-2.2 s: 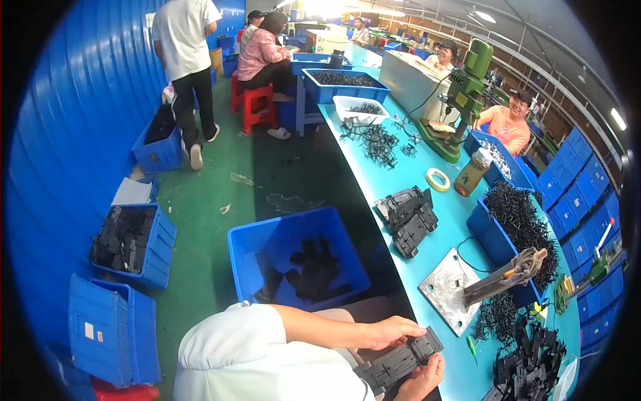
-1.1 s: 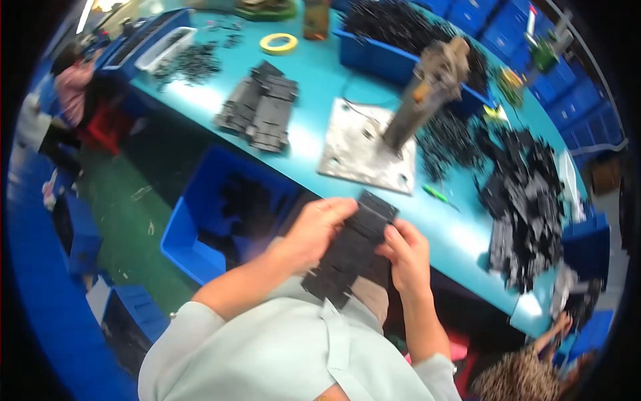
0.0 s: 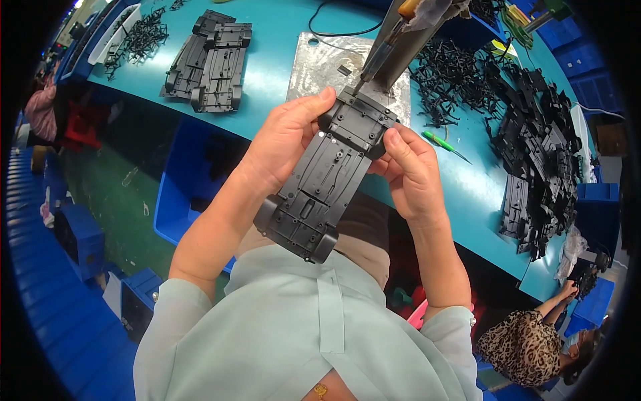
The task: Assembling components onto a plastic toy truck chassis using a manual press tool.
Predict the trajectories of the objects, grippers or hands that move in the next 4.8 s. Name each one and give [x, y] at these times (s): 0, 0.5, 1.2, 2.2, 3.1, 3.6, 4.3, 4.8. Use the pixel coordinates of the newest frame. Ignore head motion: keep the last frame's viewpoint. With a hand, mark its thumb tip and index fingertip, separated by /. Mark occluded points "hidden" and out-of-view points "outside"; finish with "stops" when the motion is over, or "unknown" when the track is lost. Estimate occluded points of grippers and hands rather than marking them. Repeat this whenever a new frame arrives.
left hand: [329, 92]/[347, 108] [332, 85]/[349, 104] [332, 85]/[351, 105] [331, 84]/[357, 104] [331, 94]/[349, 108] [311, 96]/[329, 103] [319, 103]/[332, 112] [302, 96]/[321, 102]
right hand: [392, 129]/[371, 130] [397, 123]/[378, 134] [399, 124]/[375, 131] [400, 121]/[380, 131] [393, 128]/[375, 133] [377, 124]/[366, 124] [382, 126]/[372, 128] [373, 117]/[360, 119]

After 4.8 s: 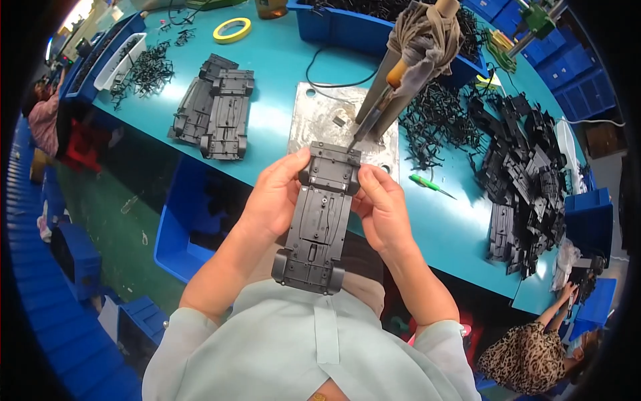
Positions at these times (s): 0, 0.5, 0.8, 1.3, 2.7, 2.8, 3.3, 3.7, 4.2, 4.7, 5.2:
black plastic toy truck chassis: [319, 218] [321, 221] [321, 222] [322, 221] [337, 210] [338, 213] [321, 225] [319, 234] [317, 253] [289, 233] [314, 202]
left hand: [301, 150]/[318, 155] [298, 149]/[317, 157] [297, 146]/[316, 153] [300, 147]/[318, 154] [310, 141]/[325, 153] [311, 145]/[324, 156] [302, 160]/[314, 163] [310, 185]/[315, 188] [313, 199]/[311, 206] [265, 159]/[283, 169] [235, 207]/[258, 206]
right hand: [365, 168]/[354, 169] [369, 166]/[352, 168] [369, 161]/[352, 166] [369, 160]/[354, 167] [378, 157]/[368, 164] [378, 160]/[367, 168] [362, 172]/[353, 171] [351, 197]/[349, 201] [343, 207]/[348, 220] [307, 223]/[306, 227] [303, 194]/[288, 207]

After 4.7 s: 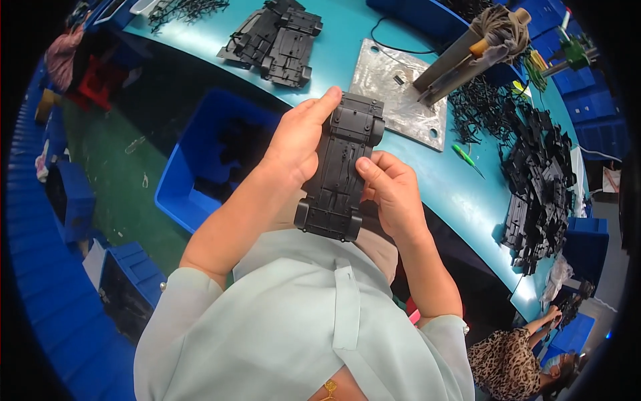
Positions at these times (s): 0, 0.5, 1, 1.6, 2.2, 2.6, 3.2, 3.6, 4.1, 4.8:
black plastic toy truck chassis: [340, 167] [377, 138] [358, 109] [310, 56] [293, 52] [296, 89] [225, 194] [225, 206] hidden hidden
stack of black toy truck chassis: [271, 42] [271, 42] [271, 42] [285, 45] [267, 55] [279, 94] [224, 200] [224, 208] hidden hidden
left hand: [334, 88]/[345, 105] [302, 122]/[321, 129] [238, 73]/[247, 74] [283, 24]/[267, 40] [262, 55]/[266, 53] [263, 96]/[279, 92] [230, 210]/[233, 195] [228, 210]/[226, 209] [240, 203]/[235, 204] [282, 178]/[283, 171]
right hand: [364, 157]/[358, 165] [366, 129]/[350, 137] [353, 98]/[331, 106] [317, 45]/[323, 54] [309, 43]/[313, 42] [303, 81]/[309, 74] [241, 197]/[244, 181] [318, 197]/[317, 197] [430, 192]/[424, 190] [567, 177]/[562, 174]

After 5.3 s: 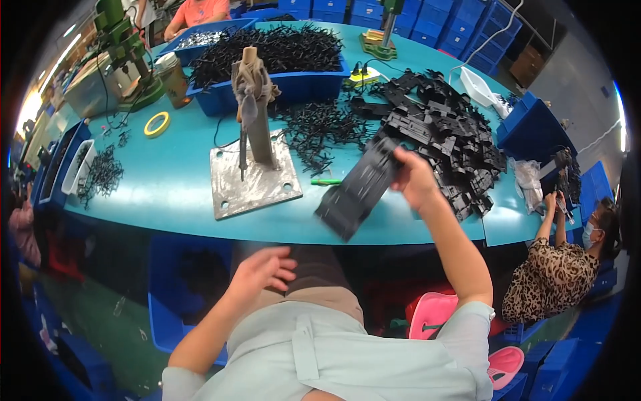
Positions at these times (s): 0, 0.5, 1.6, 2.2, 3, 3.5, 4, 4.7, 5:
black plastic toy truck chassis: [361, 186] [279, 259] [290, 254] [293, 254] [290, 254] [286, 247] [286, 248] [269, 258] [264, 259]
small black plastic axle bracket: hidden hidden [368, 145] [366, 192] [342, 204] [304, 268] [291, 283] [276, 293] [271, 296]
left hand: [276, 261]/[287, 253] [264, 284]/[265, 269] [272, 276]/[276, 267] [275, 275]/[279, 266] [277, 274]/[280, 267] [277, 268]/[281, 263] [279, 270]/[281, 266] [263, 282]/[265, 280] [261, 288]/[260, 285]
right hand: [399, 149]/[388, 154] [341, 170]/[345, 162] [362, 131]/[363, 134] [376, 176]/[374, 186] [352, 204]/[347, 196] [321, 261]/[308, 256] [306, 278]/[292, 273] [295, 291]/[279, 287] [290, 295]/[272, 291]

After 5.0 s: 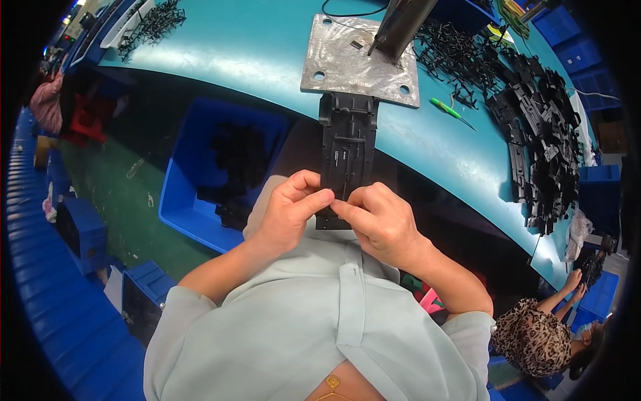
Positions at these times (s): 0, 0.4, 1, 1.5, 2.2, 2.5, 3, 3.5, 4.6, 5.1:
black plastic toy truck chassis: [347, 160] [306, 144] [306, 140] [305, 141] [301, 140] [293, 133] [291, 136] [286, 136] [277, 128] [280, 127]
small black plastic axle bracket: [337, 209] [316, 192] [313, 194] [314, 194] [312, 194] [308, 189] [304, 194] [299, 209] [293, 187] [294, 186]
left hand: [326, 194]/[326, 190] [296, 176]/[294, 172] [299, 182]/[291, 177] [300, 185]/[290, 180] [297, 188]/[289, 184] [290, 183]/[283, 179] [287, 185]/[278, 181] [279, 183]/[273, 178] [269, 170]/[266, 168] [273, 175]/[272, 171]
right hand: [357, 215]/[342, 204] [338, 199]/[343, 183] [326, 188]/[329, 192] [327, 186]/[328, 190] [323, 183]/[324, 182] [321, 184]/[322, 179] [314, 185]/[316, 171] [309, 191]/[303, 190] [312, 177]/[311, 174] [310, 172]/[309, 176]

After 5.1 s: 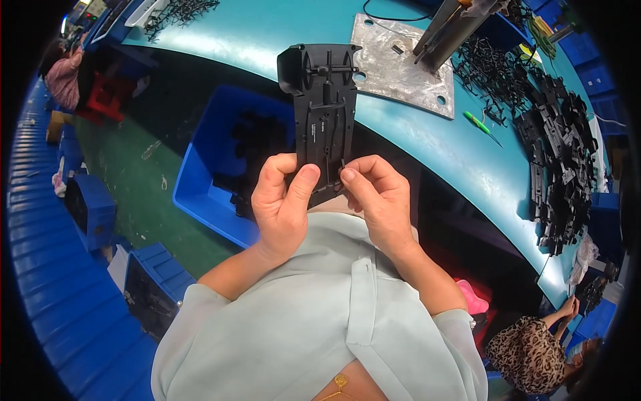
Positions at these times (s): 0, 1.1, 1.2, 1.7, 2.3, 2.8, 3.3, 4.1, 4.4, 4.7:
black plastic toy truck chassis: [322, 124] [329, 136] [324, 132] [361, 145] [401, 141] [417, 123] [426, 94] [431, 87] stops
left hand: [311, 172]/[310, 168] [309, 173]/[311, 173] [311, 174]/[312, 174] [353, 201]/[350, 174] [356, 133]/[367, 140] [372, 96]/[381, 109] [386, 59]/[394, 76] [388, 47]/[400, 64] [390, 46]/[402, 62] [392, 43]/[405, 60]
right hand: [346, 173]/[345, 176] [340, 182]/[342, 172] [341, 182]/[339, 170] [354, 176]/[351, 182] [407, 155]/[389, 148] [417, 135]/[401, 129] [427, 104]/[409, 98] [433, 94]/[414, 85] stops

